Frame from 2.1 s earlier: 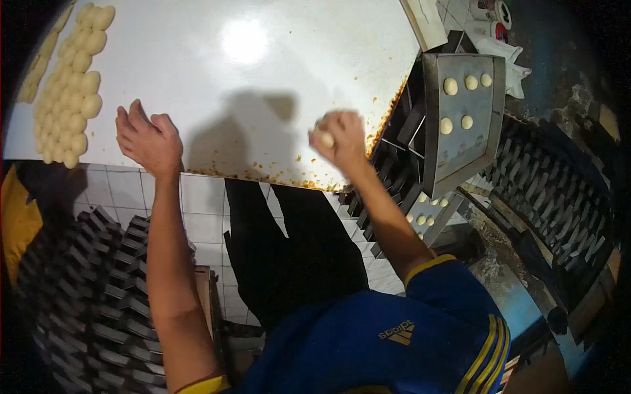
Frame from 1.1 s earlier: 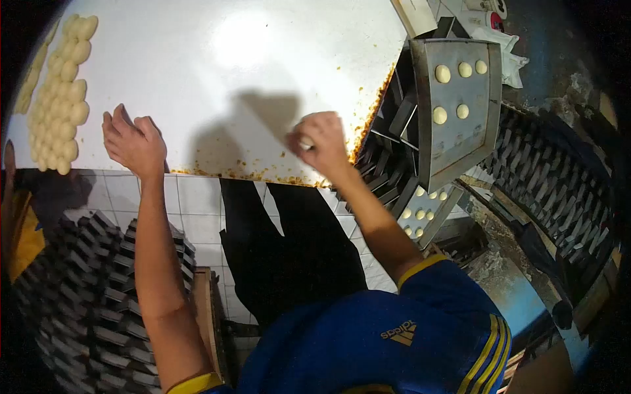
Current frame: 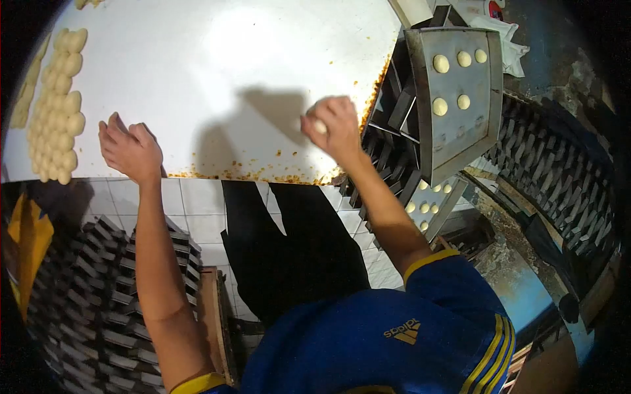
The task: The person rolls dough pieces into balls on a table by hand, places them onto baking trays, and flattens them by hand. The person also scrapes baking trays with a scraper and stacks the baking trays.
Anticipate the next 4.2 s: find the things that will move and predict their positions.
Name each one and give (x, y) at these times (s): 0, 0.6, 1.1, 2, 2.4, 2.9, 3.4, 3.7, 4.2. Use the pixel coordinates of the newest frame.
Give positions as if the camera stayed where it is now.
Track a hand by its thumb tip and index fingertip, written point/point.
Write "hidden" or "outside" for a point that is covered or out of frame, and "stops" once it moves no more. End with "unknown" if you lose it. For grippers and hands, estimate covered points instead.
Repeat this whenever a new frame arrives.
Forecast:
pale dough ball: (319, 126) (304, 138) (331, 116) (327, 120) (401, 127) (442, 145) stops
right hand: (303, 120)/(312, 120) (292, 130)/(301, 130) (319, 109)/(328, 109) (330, 137)/(338, 107) (415, 140)/(429, 123) (451, 155)/(476, 150) (436, 130)/(458, 119) (472, 147)/(481, 137) (473, 108)/(485, 102)

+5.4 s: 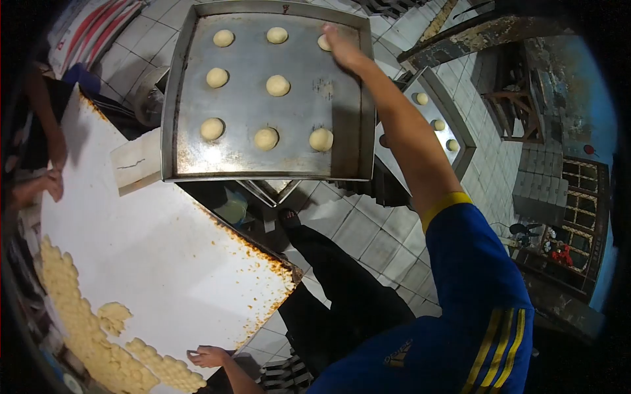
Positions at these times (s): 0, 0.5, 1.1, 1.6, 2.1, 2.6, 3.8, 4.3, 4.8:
metal baking tray: (273, 95) (273, 95) (273, 95) (273, 95) (273, 95) (273, 95) (273, 95) (273, 95) (361, 110)
pale dough ball: (320, 140) (320, 140) (320, 140) (320, 140) (320, 140) (320, 140) (320, 140) (320, 140) (399, 126)
pale dough ball: (139, 344) (139, 344) (139, 344) (139, 344) (136, 346) (186, 321) (205, 316) (200, 310) (200, 310)
left hand: (194, 349)/(185, 353) (193, 349)/(185, 352) (197, 350)/(186, 352) (199, 350)/(187, 354) (198, 352)/(185, 356) (200, 349)/(184, 351) (199, 349)/(184, 349) (200, 349)/(186, 349) (275, 361)/(259, 360)
right hand: (325, 25)/(327, 25) (318, 22)/(320, 16) (284, 6)/outside (146, 353)/(136, 346) (138, 354)/(132, 341) (182, 329)/(174, 323) (200, 326)/(193, 323) (284, 168)/(274, 171) (399, 171)/(389, 161)

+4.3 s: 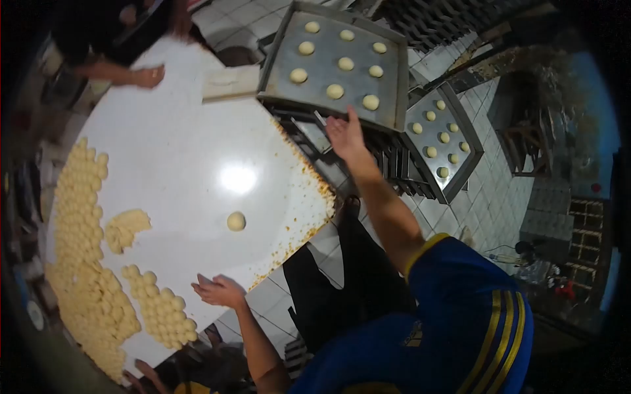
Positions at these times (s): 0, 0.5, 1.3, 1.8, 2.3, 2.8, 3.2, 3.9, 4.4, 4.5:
metal baking tray: (340, 69) (400, 80) (465, 135) (458, 139) (447, 128) stops
pale dough ball: (371, 101) (427, 106) (479, 166) (471, 170) (465, 170) stops
pale dough ball: (236, 222) (236, 222) (236, 222) (236, 222) (236, 222) (247, 222) (243, 207) (244, 201) (238, 213) (241, 203)
left hand: (213, 279)/(196, 276) (290, 310)/(273, 306) (347, 284)/(333, 279) (337, 293)/(323, 288) (268, 295)/(253, 294) (226, 258)/(208, 258) stops
right hand: (348, 106)/(337, 113) (423, 119)/(417, 117) (470, 175)/(466, 170) (461, 181)/(456, 182) (376, 194)/(369, 192) (239, 231)/(233, 223) (238, 215)/(239, 210) (238, 209)/(239, 204) (233, 217)/(232, 213) (240, 216)/(234, 212)

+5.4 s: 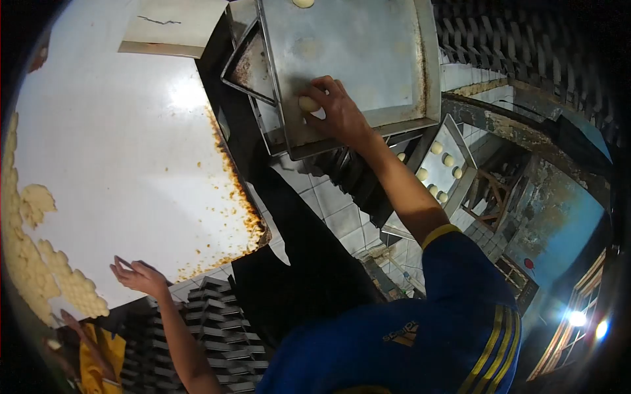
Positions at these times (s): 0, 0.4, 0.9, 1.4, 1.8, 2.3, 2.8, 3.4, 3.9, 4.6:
pale dough ball: (89, 286) (89, 286) (89, 286) (89, 286) (88, 288) (117, 267) (219, 237) (174, 223) (199, 243) (190, 246)
right hand: (308, 118)/(303, 87) (286, 115)/(289, 69) (296, 105)/(303, 63) (95, 238)/(86, 222) (94, 299)/(82, 294) (120, 283)/(108, 269) (207, 253)/(206, 247) (163, 244)/(167, 239) (189, 263)/(193, 258) (178, 262)/(183, 258)

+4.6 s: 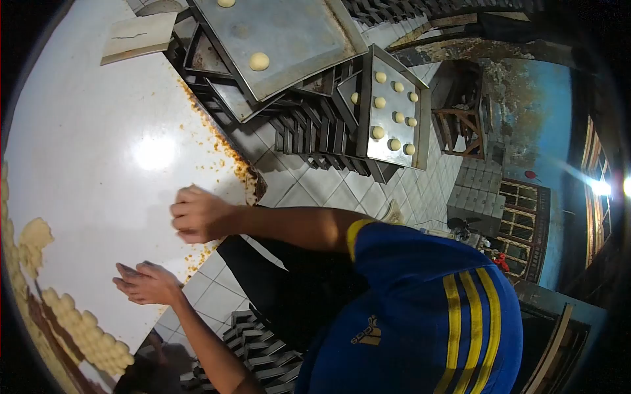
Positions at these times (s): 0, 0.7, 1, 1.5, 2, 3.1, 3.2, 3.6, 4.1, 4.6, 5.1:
pale dough ball: (188, 216) (187, 220) (172, 204) (199, 209) (189, 183) (239, 31) stops
pale dough ball: (89, 319) (89, 319) (89, 319) (89, 319) (89, 319) (89, 319) (89, 319) (89, 319) (89, 319) (89, 319) (117, 275)
right hand: (179, 232)/(183, 226) (176, 230)/(180, 225) (163, 210)/(168, 206) (182, 217)/(183, 211) (177, 192)/(175, 186) (235, 29)/(233, 5) (226, 36)/(224, 9) (231, 22)/(229, 4) outside (82, 324)/(74, 315) (114, 296)/(103, 282)

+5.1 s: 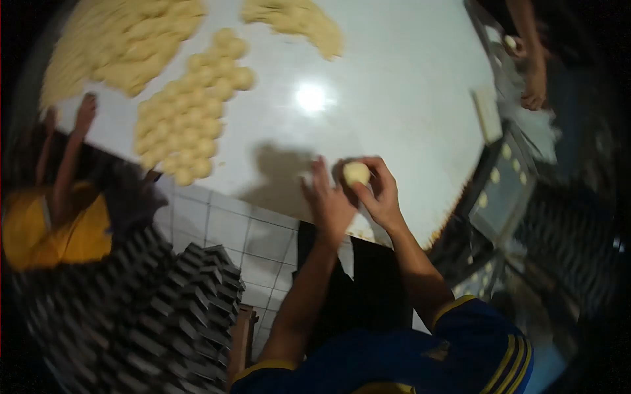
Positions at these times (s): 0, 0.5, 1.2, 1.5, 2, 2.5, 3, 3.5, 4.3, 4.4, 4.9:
pale dough ball: (356, 174) (406, 217) (393, 221) (388, 212) (412, 216) (400, 208) (417, 224) (414, 207) (414, 228) (425, 218) (427, 221)
left hand: (352, 186)/(338, 161) (358, 187)/(353, 161) stops
right hand: (353, 183)/(355, 163) (400, 213)/(408, 213) (388, 221)/(395, 223) (388, 209)/(395, 208) (409, 207)/(417, 209) (396, 205)/(404, 204) (412, 218)/(419, 218) (414, 202)/(420, 205) (414, 221)/(421, 219) (423, 214)/(429, 214) (430, 232)/(443, 210)

